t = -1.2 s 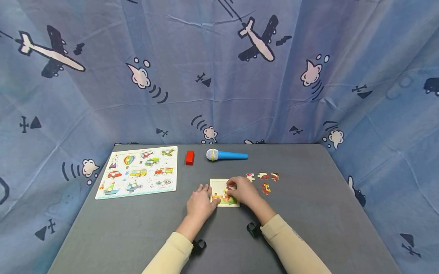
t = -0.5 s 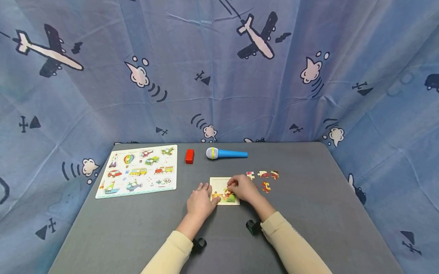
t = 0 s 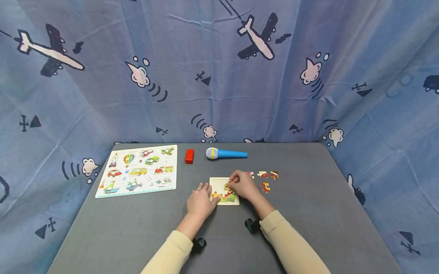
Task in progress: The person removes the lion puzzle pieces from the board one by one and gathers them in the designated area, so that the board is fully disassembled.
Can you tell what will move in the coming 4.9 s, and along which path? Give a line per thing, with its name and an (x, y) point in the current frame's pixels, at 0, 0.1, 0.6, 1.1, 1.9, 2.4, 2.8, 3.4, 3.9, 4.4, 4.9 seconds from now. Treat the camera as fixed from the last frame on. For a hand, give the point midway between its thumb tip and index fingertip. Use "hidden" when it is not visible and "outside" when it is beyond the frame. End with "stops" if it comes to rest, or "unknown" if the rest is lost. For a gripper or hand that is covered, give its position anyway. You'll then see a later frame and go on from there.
red and yellow lion puzzle piece: (228, 188) (228, 187) (243, 180) (266, 183) (278, 186) stops
orange and yellow corner puzzle piece: (215, 196) (215, 196) (215, 196) (215, 196) (215, 196) (215, 196) (215, 196) (216, 197) (216, 196) (216, 195) (230, 188)
right hand: (236, 183) (237, 181) (252, 176) (276, 179) (285, 180) (252, 182) (235, 186) (223, 197) (224, 196) (224, 193) (237, 185)

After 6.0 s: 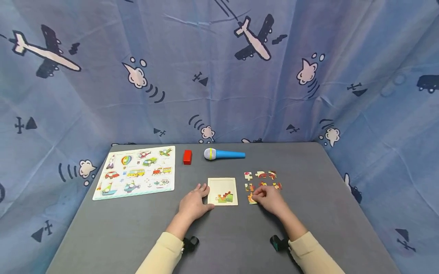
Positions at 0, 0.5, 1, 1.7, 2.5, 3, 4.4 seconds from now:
green and orange edge puzzle piece: (222, 199) (222, 199) (222, 199) (222, 199) (222, 198) (217, 193) (265, 198)
right hand: (261, 196) (259, 191) (245, 186) (227, 191) (227, 197) (224, 189) (272, 194)

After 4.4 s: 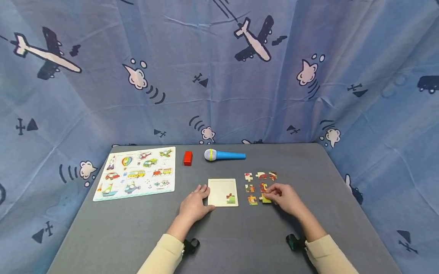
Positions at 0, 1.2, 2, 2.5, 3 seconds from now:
green and red corner puzzle piece: (230, 199) (230, 199) (231, 199) (231, 196) (245, 192)
right hand: (272, 194) (257, 190) (234, 199) (234, 198) (251, 190)

